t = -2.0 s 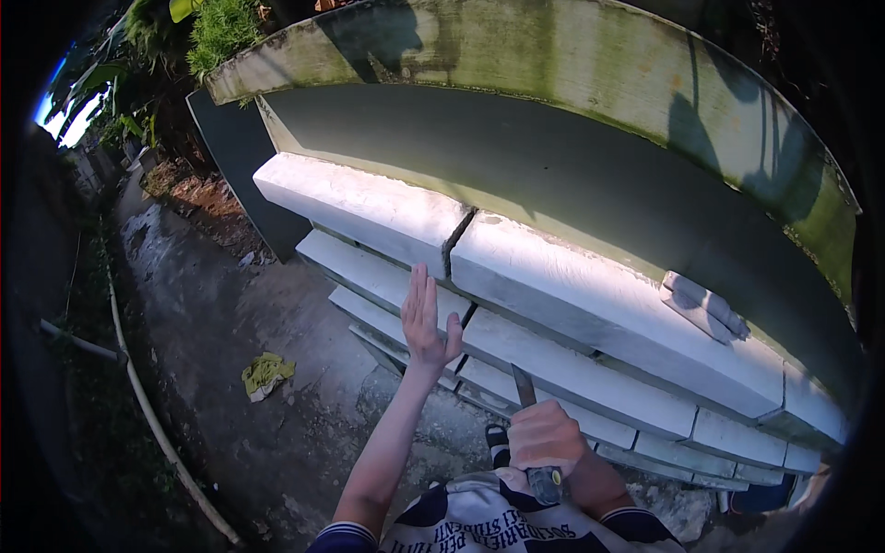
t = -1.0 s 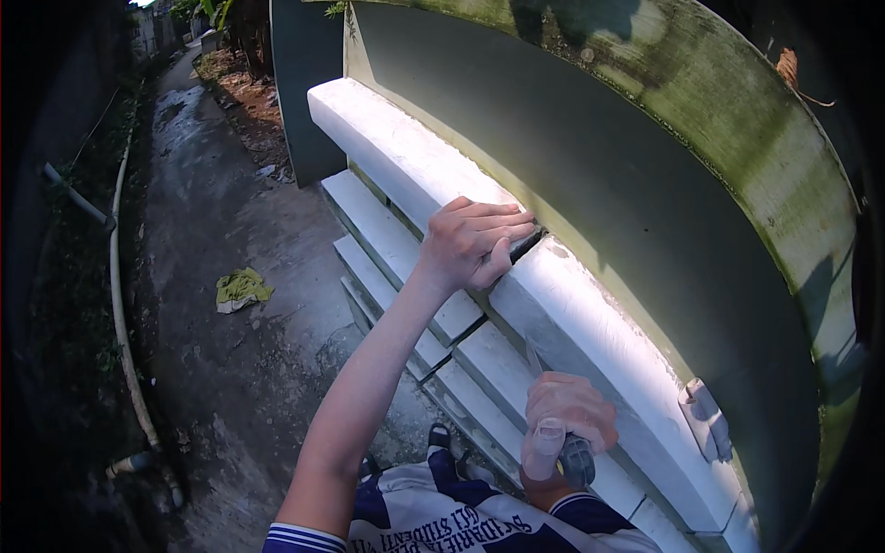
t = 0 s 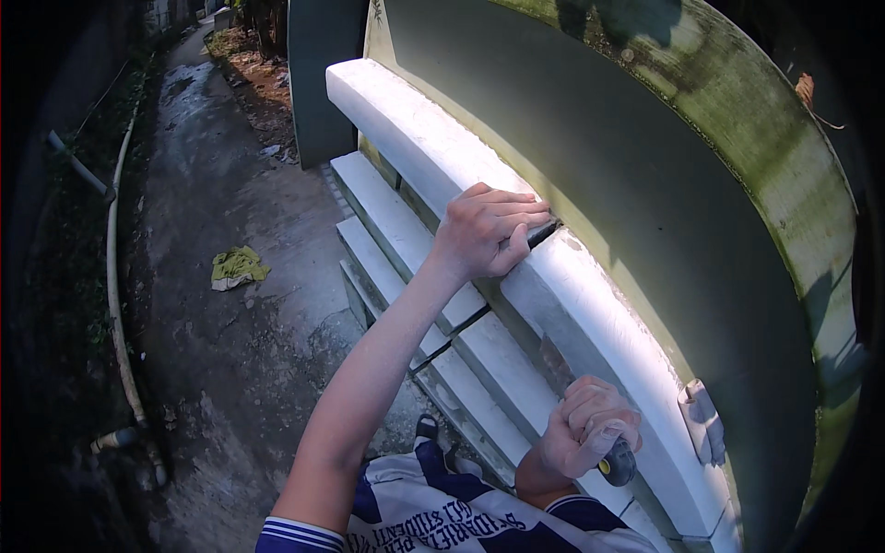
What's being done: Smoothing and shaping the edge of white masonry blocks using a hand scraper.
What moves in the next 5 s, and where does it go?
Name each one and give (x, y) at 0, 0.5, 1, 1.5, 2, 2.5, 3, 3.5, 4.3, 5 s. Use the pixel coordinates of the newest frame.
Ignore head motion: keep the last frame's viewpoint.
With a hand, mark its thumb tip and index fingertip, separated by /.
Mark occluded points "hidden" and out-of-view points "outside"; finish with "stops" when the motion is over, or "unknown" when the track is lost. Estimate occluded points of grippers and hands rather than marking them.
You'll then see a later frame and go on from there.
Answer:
hand scraper with grey and yellow handle: (581, 400) (580, 395) (584, 404) (592, 403) (586, 402) (584, 402) (582, 395) (591, 399) (587, 404) (568, 416)
right hand: (608, 421)/(585, 434) (616, 421)/(588, 435) (619, 432)/(594, 438) (643, 436)/(610, 442) (633, 429)/(596, 436) (631, 427)/(598, 432) (637, 425)/(599, 430) (644, 428)/(608, 433) (634, 442)/(602, 437) (573, 455)/(557, 445)

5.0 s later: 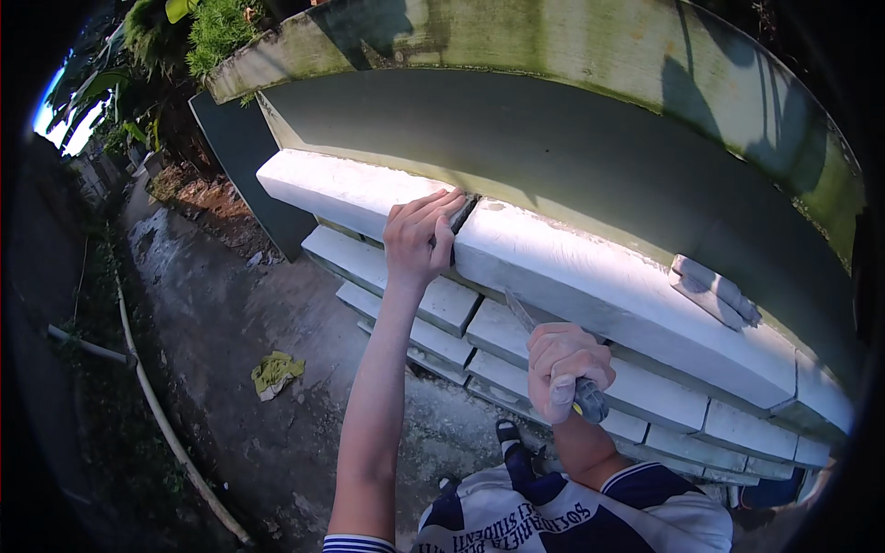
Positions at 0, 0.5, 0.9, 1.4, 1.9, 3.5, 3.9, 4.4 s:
hand scraper with grey and yellow handle: (549, 348) (591, 451) (594, 461) (595, 456) (587, 441) (587, 430) stops
left hand: (446, 215)/(462, 200) (523, 333)/(525, 295) (513, 329)/(497, 287) (506, 313)/(482, 270) (551, 345)/(553, 303) (602, 373)/(620, 335) (551, 331)/(547, 290) (565, 326)/(520, 277)
right hand: (564, 379)/(559, 379) (573, 434)/(579, 447) (580, 438)/(584, 452) (583, 434)/(586, 447) (574, 422)/(579, 435) (572, 410)/(577, 427) stops

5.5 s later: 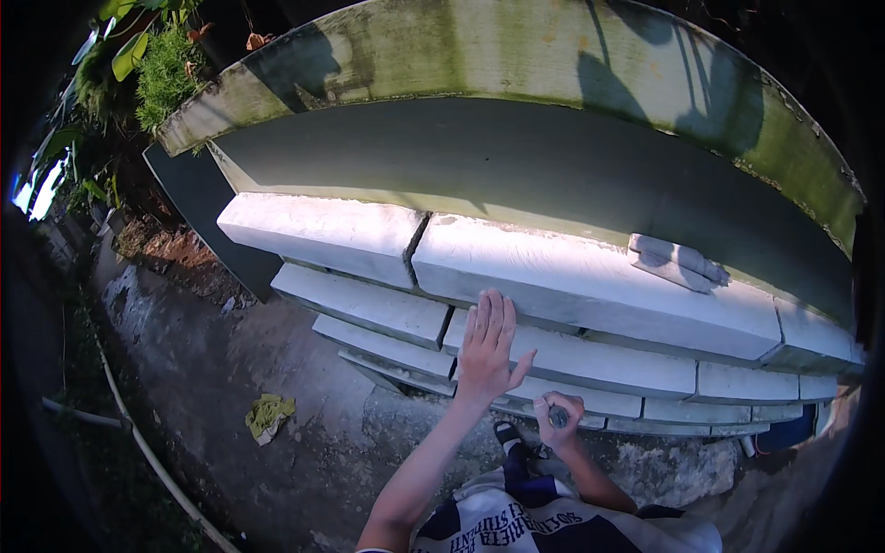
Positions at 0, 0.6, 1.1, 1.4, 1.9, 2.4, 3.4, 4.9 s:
hand scraper with grey and yellow handle: (556, 413) (555, 414) (598, 415) (629, 387) (623, 360) (582, 380) (614, 376) (633, 377)
left hand: (530, 349)/(505, 299) (454, 305)/(419, 260) (427, 255)/(429, 228) (419, 263)/(418, 232) (417, 265)/(416, 233) (416, 266)/(412, 234) (424, 266)/(419, 232) (435, 275)/(417, 234)
right hand: (536, 398)/(548, 413) (532, 401)/(546, 414) (587, 464)/(593, 462) (637, 469)/(633, 449) (643, 406)/(629, 413) (545, 431)/(562, 425) (615, 390)/(618, 364) (644, 398)/(626, 388)

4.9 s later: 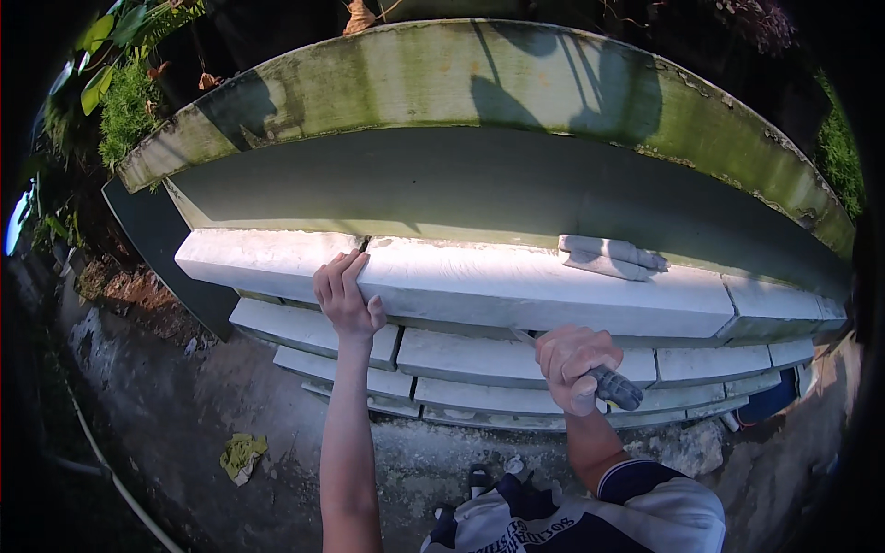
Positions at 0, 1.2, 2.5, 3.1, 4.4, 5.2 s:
hand scraper with grey and yellow handle: (574, 365) (586, 366) (568, 345) (576, 360) (553, 353) (498, 442)
left hand: (379, 293)/(360, 256) (365, 303)/(353, 261) (364, 298)/(355, 259) (367, 298)/(357, 260) (359, 299)/(348, 263) (368, 292)/(361, 258)
right hand: (585, 382)/(572, 378) (689, 449)/(625, 421) (656, 409)/(605, 386) (663, 438)/(613, 408) (651, 422)/(596, 404) (478, 446)/(492, 445)

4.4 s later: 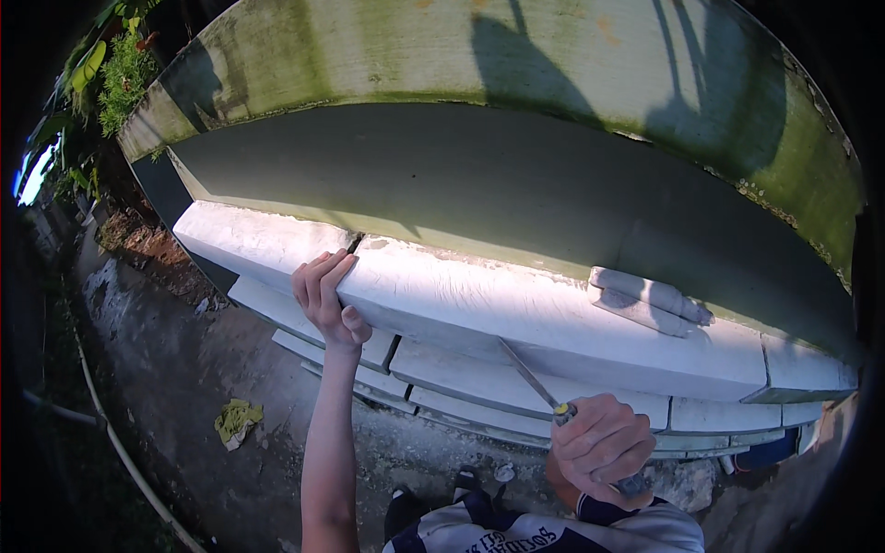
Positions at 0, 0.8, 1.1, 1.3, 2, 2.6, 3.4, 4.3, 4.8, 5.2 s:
hand scraper with grey and yellow handle: (564, 412) (483, 485) (461, 487) (427, 495) (350, 347) (348, 351) (340, 359) (338, 366) (359, 355) (347, 370)
left hand: (351, 305)/(348, 258) (362, 299)/(360, 256) (353, 238)/(360, 218) (358, 230)/(365, 211) (361, 229)/(365, 222) (359, 226)/(362, 221) (358, 227)/(359, 223) stops
right hand: (649, 522)/(598, 480) (460, 486)/(476, 485) (436, 484)/(451, 475) (398, 490)/(413, 483) (305, 373)/(310, 366) (319, 395)/(316, 376) (309, 399)/(310, 384) (315, 409)/(312, 395) (329, 402)/(327, 387) (318, 418)/(317, 404)

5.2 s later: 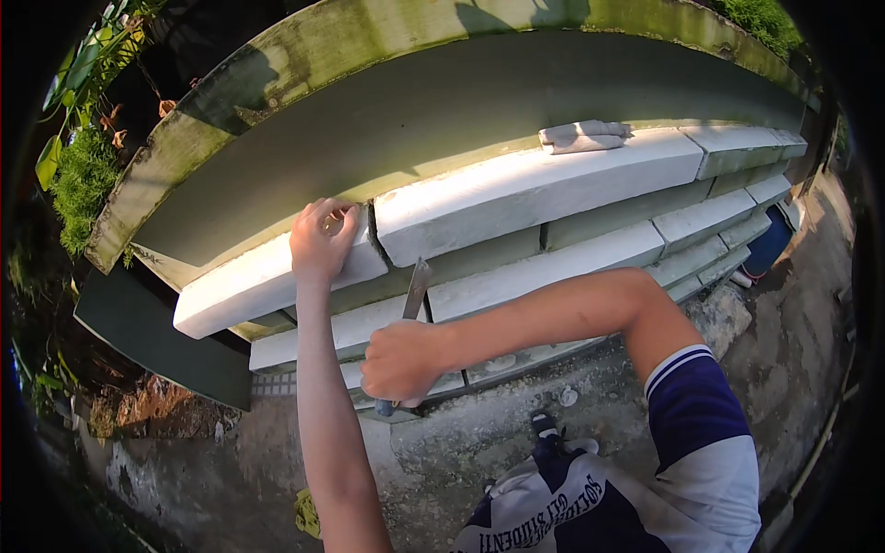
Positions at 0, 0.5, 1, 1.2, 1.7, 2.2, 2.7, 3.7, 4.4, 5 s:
hand scraper with grey and yellow handle: (407, 329) (482, 379) (612, 280) (617, 228) (581, 217) (609, 222) (589, 218) (606, 210) (594, 207) (586, 206)
left hand: (351, 211)/(347, 211) (355, 210)/(349, 210) (399, 214)/(399, 195) (397, 214)/(398, 197) (398, 215)/(399, 198) (397, 218)/(400, 201) (391, 214)/(399, 200) stops
right hand: (407, 390)/(399, 378) (463, 426)/(455, 409) (613, 278)/(612, 265) (662, 220)/(655, 226) (622, 207)/(616, 222) (667, 219)/(658, 225) (658, 211)/(647, 218) (649, 210)/(642, 208) (597, 210)/(608, 210) (588, 202)/(600, 202)

